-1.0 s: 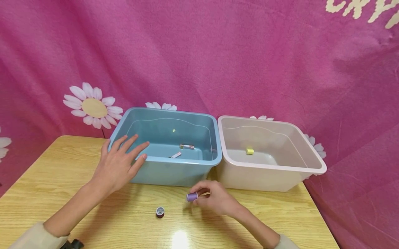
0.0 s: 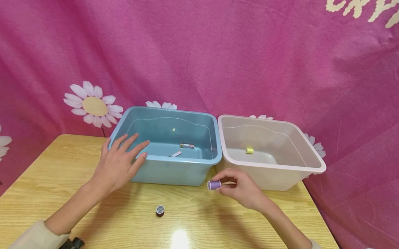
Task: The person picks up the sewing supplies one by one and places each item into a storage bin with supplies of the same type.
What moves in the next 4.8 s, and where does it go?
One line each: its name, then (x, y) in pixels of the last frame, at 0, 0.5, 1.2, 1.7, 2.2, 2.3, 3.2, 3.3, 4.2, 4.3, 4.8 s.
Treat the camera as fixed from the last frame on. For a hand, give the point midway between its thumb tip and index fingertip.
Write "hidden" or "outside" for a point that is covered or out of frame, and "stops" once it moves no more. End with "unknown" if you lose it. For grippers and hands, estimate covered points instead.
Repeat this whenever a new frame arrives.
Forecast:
purple thread spool: (214, 185) (229, 176) (258, 152) (266, 145) (264, 144) (264, 145) (261, 145) (261, 145) (259, 146) stops
right hand: (217, 183) (230, 174) (257, 153) (265, 145) (263, 144) (263, 144) (259, 145) stops

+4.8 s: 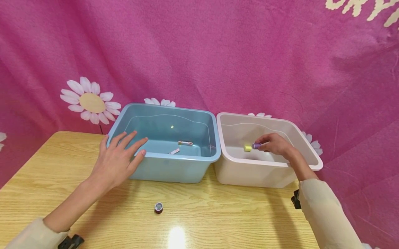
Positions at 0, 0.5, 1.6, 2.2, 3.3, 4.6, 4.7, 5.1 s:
purple thread spool: (257, 146) (256, 147) (246, 155) stops
right hand: (257, 145) (256, 146) (256, 146) (256, 141) (235, 151) (184, 207) (183, 209) (180, 212)

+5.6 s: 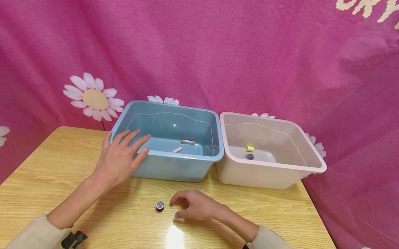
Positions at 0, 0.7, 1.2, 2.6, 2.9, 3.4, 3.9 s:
dark maroon thread spool: (160, 206) (160, 206) (160, 206) (161, 203) (163, 201) (168, 196) (175, 190)
right hand: (177, 207) (167, 203) (165, 204) (163, 204) (165, 202) (170, 195) (175, 189)

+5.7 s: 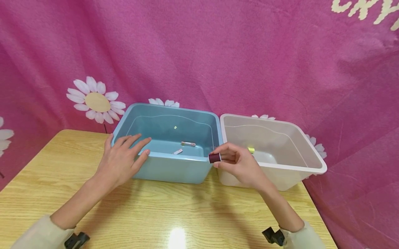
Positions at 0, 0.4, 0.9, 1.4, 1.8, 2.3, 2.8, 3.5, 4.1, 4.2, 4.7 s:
dark maroon thread spool: (215, 158) (225, 153) (238, 147) (249, 145) (256, 144) (262, 144) (265, 142) (265, 142) (263, 143) stops
right hand: (215, 159) (225, 154) (237, 149) (248, 146) (255, 145) (260, 145) (265, 143) (264, 143) (262, 144) stops

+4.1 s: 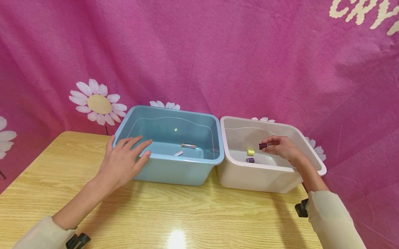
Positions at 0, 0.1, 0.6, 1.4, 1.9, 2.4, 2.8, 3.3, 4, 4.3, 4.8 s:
dark maroon thread spool: (263, 145) (263, 145) (260, 146) (259, 148) (259, 148) (259, 148) (260, 148) (259, 148) (259, 149) (251, 158) (251, 158)

